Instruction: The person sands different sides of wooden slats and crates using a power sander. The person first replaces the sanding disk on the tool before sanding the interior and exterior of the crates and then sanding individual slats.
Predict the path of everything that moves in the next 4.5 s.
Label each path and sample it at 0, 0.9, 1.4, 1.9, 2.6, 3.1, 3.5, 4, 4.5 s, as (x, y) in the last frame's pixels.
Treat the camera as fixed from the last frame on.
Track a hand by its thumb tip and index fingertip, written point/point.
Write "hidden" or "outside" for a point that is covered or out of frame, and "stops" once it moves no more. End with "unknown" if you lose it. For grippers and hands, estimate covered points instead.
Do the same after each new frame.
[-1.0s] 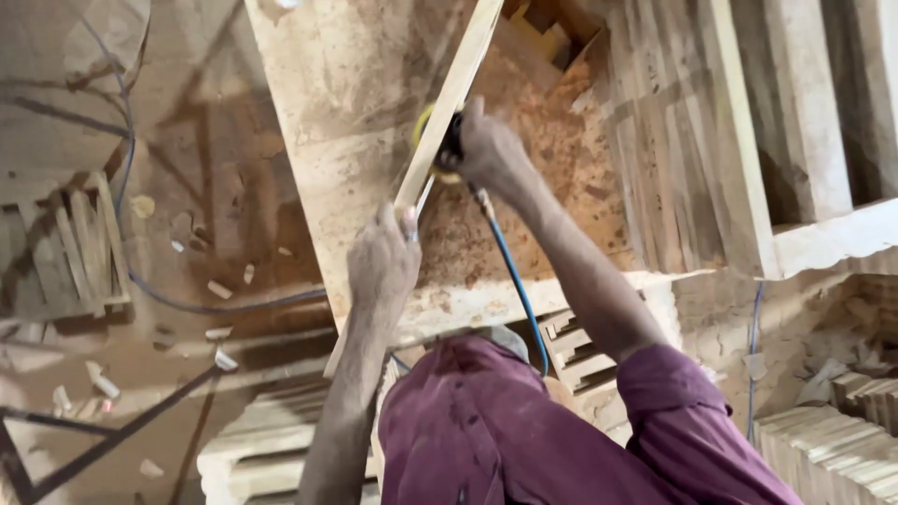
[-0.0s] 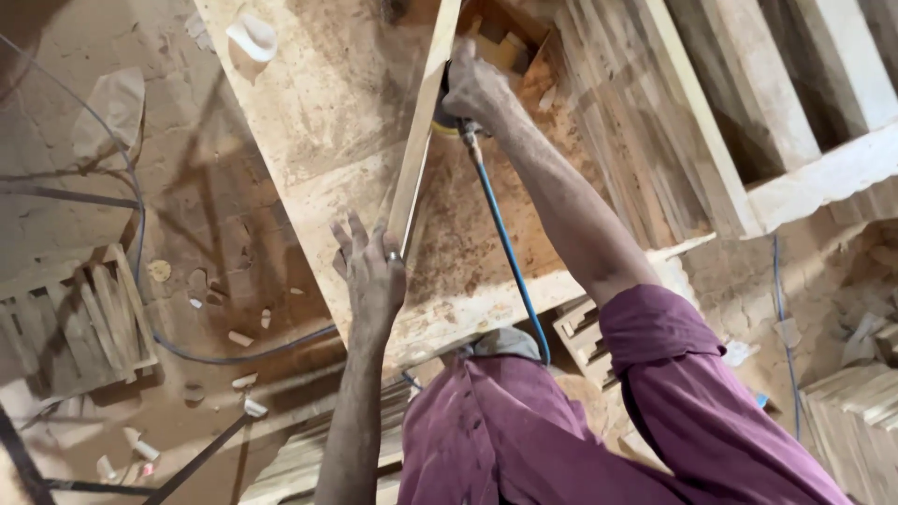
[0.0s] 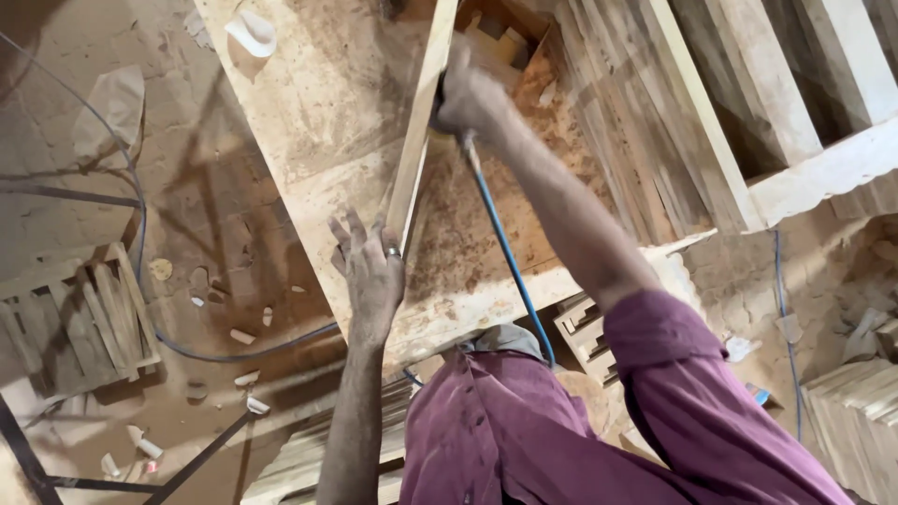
black and yellow power sander: (446, 104) (510, 294) (598, 315) (790, 260) (573, 226) (508, 215) (570, 198) (526, 175) (479, 233)
slatted wooden crate panel: (415, 147) (404, 197) (417, 205) (346, 356) (315, 341) (305, 333) (320, 333) (346, 321) (334, 318)
left hand: (387, 233)/(381, 216) (406, 210)/(370, 200) (388, 382)/(357, 371) (386, 301)/(352, 281) (426, 265)/(381, 254) (458, 270)/(393, 246) (414, 257)/(394, 243) (420, 243)/(408, 251) (413, 266)/(347, 268)
right hand: (430, 113)/(461, 72) (506, 318)/(538, 274) (590, 330)/(628, 314) (805, 289)/(851, 254) (570, 245)/(577, 172) (491, 225)/(507, 194) (576, 210)/(575, 148) (531, 187)/(567, 48) (491, 234)/(510, 159)

